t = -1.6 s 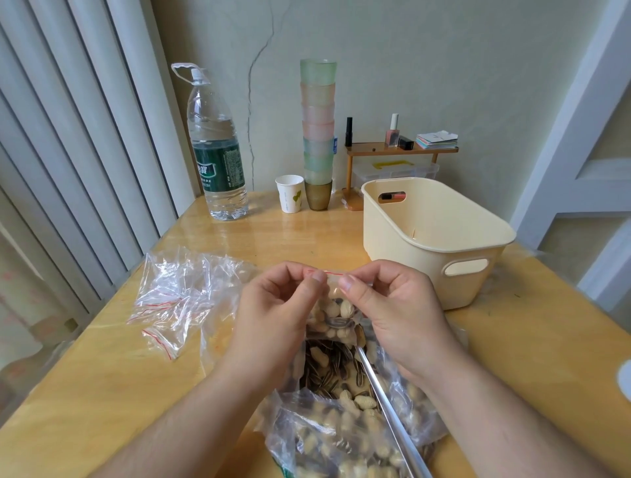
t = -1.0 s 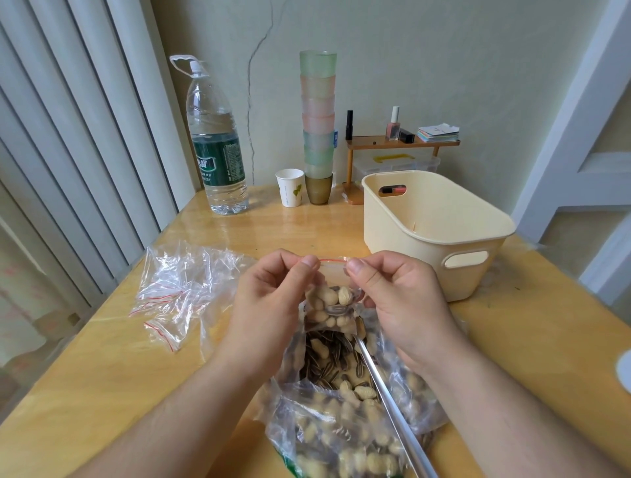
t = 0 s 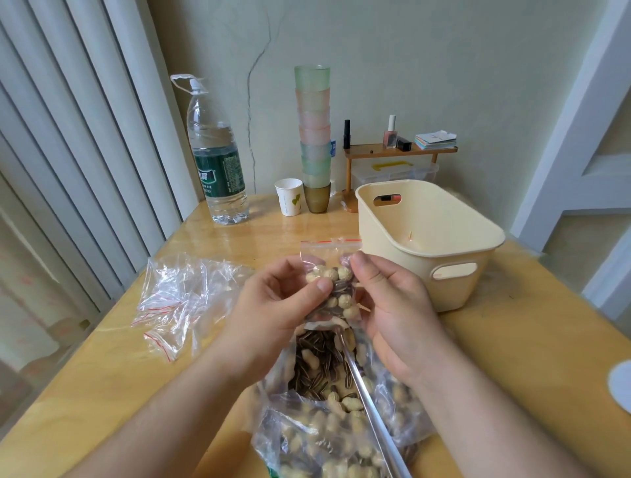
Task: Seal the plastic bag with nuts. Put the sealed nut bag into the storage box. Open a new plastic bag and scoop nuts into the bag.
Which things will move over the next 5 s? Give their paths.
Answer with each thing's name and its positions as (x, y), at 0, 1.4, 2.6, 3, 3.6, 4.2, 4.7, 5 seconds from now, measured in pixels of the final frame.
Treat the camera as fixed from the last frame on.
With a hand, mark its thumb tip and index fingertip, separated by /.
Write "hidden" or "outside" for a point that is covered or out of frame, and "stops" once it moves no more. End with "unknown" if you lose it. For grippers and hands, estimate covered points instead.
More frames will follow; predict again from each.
small clear zip bag with red seal: (331, 283) (423, 267) hidden hidden hidden hidden hidden hidden
cream plastic storage box: (427, 241) (465, 232) (429, 245) stops
small clear zip bag with red seal: hidden hidden hidden hidden (297, 227) (341, 276) (339, 288) (339, 293)
left hand: (330, 285)/(326, 270) (434, 255)/(413, 275) (304, 260)/(309, 268) (217, 321)/(229, 300) (271, 230)/(278, 232) (338, 293)/(319, 304) (303, 278)/(309, 277) (305, 279)/(311, 286)
right hand: (353, 259)/(335, 264) (424, 237)/(420, 241) (333, 296)/(323, 302) (329, 309)/(313, 309) (329, 294)/(326, 278) (351, 278)/(344, 269) (360, 279)/(348, 281) (364, 276)/(367, 261)

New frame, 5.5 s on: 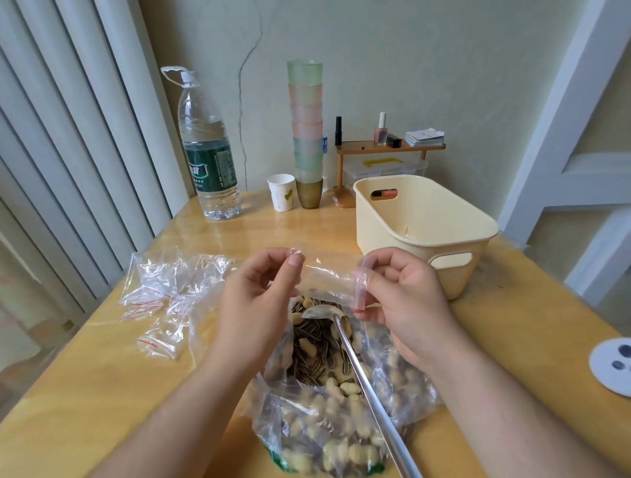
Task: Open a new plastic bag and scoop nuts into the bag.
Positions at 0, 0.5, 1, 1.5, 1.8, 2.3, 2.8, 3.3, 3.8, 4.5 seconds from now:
small clear zip bag with red seal: (331, 279) (334, 307) (330, 306) (302, 288) (293, 298) (273, 289) (271, 289) (268, 289) (283, 291) (308, 295)
long metal spoon: (364, 382) (364, 382) (364, 382) (364, 382) (363, 401) (356, 233) (324, 274) (359, 263) (376, 259) (377, 259)
left hand: (296, 257)/(303, 263) (364, 340)/(345, 267) (362, 344)/(345, 274) (330, 310)/(313, 268) (319, 310)/(308, 293) (307, 293)/(286, 282) (315, 301)/(285, 289) (303, 287)/(273, 280) (323, 287)/(285, 283) (341, 295)/(312, 285)
right hand: (353, 272)/(359, 270) (339, 280)/(348, 287) (344, 283)/(348, 290) (356, 330)/(332, 331) (346, 342)/(324, 344) (346, 275)/(351, 293) (316, 312)/(320, 324) (342, 300)/(347, 311) (346, 292)/(345, 307) (363, 281)/(372, 302)

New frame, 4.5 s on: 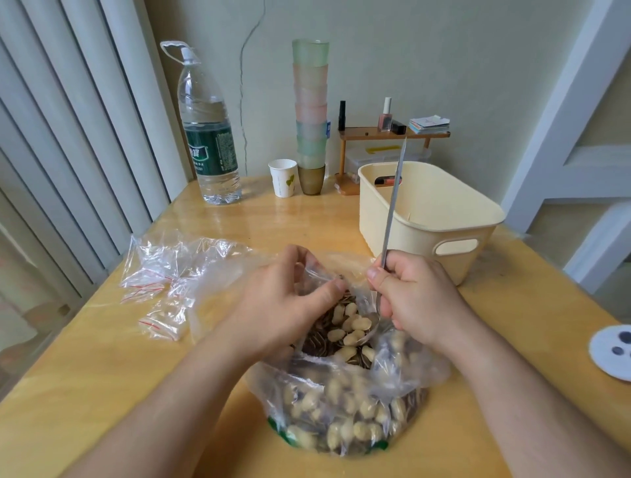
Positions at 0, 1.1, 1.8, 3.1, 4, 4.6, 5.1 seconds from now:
small clear zip bag with red seal: (314, 278) (310, 280) (328, 285) (304, 268) (295, 265) (292, 263) (303, 272)
long metal spoon: (386, 241) (435, 202) (444, 218) (459, 194) (351, 249) (368, 263) (462, 200)
left hand: (348, 278)/(317, 269) (332, 298)/(316, 259) (360, 296)/(333, 260) (322, 256)/(296, 243) (313, 251)/(289, 236) (308, 242)/(283, 230) (323, 267)/(299, 247)
right hand: (369, 265)/(377, 286) (393, 236)/(387, 247) (384, 241)/(382, 249) (408, 222)/(396, 235) (341, 275)/(371, 304) (329, 285)/(331, 302) (411, 224)/(399, 246)

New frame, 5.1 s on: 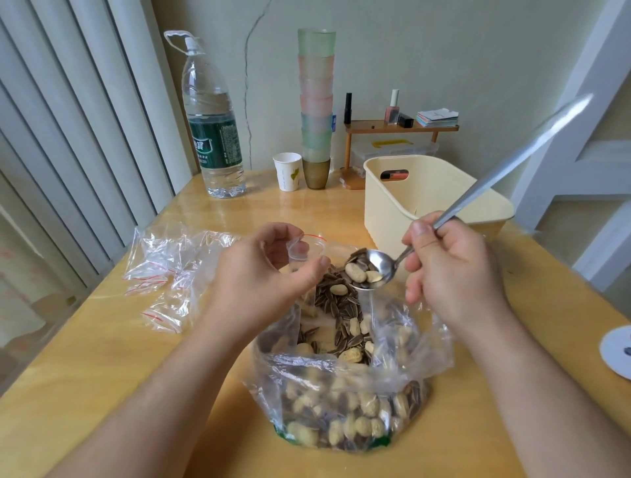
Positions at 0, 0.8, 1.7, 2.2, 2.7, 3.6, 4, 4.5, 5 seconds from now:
small clear zip bag with red seal: (307, 266) (336, 283) (318, 270) (301, 260) (311, 268) (318, 277) (331, 282) (325, 278) (293, 250)
long metal spoon: (473, 193) (418, 230) (487, 216) (404, 214) (391, 230) (475, 190) (473, 214) (466, 261) (387, 330)
left hand: (327, 262)/(303, 241) (363, 286)/(339, 257) (332, 260)/(311, 230) (315, 247)/(287, 207) (327, 254)/(298, 206) (336, 274)/(308, 213) (352, 284)/(328, 214) (345, 269)/(301, 202) (284, 222)/(259, 184)
right hand: (418, 219)/(405, 241) (379, 237)/(378, 244) (423, 215)/(408, 226) (370, 249)/(378, 273) (356, 261)/(362, 282) (415, 218)/(408, 230) (398, 227)/(390, 240) (396, 230)/(382, 228) (334, 299)/(322, 297)

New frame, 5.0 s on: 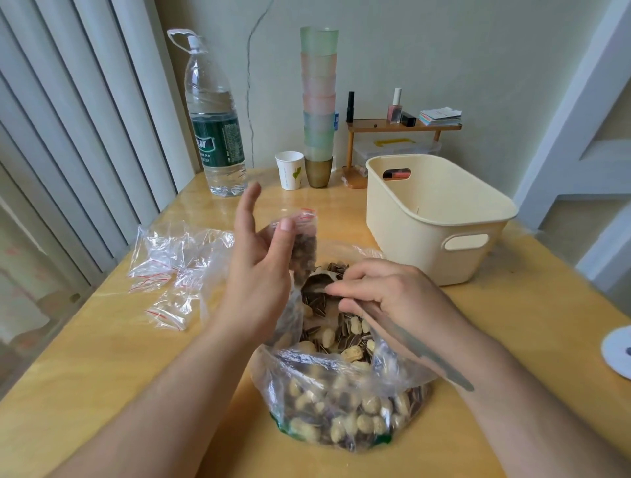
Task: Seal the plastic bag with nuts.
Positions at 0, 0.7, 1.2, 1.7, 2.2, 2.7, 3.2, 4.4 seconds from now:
small clear zip bag with red seal: (296, 248) (337, 277) (358, 273) (346, 274) (348, 280) (343, 273) (348, 274) (354, 273)
long metal spoon: (389, 328) (385, 380) stops
left hand: (287, 221)/(262, 183) (319, 233)/(310, 188) (352, 270)/(357, 250) (331, 245)/(335, 248) (329, 241)/(334, 252) (324, 237)/(329, 244) (335, 248)/(337, 251) (339, 250)/(340, 254)
right hand: (337, 297)/(324, 295) (358, 253)/(349, 234) (372, 255)/(378, 252) (364, 260)/(373, 252) (371, 255)/(376, 239) (370, 252)/(368, 248) stops

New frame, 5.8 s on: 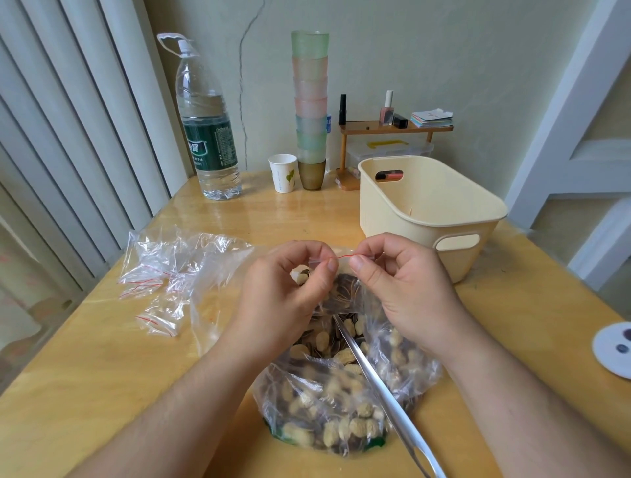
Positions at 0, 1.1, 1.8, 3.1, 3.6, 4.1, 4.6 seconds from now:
left hand: (332, 261)/(333, 270) (339, 261)/(332, 269) (339, 262)/(342, 268) (316, 253)/(322, 256) (315, 250)/(320, 258) (321, 253)/(325, 261) (326, 253)/(323, 252)

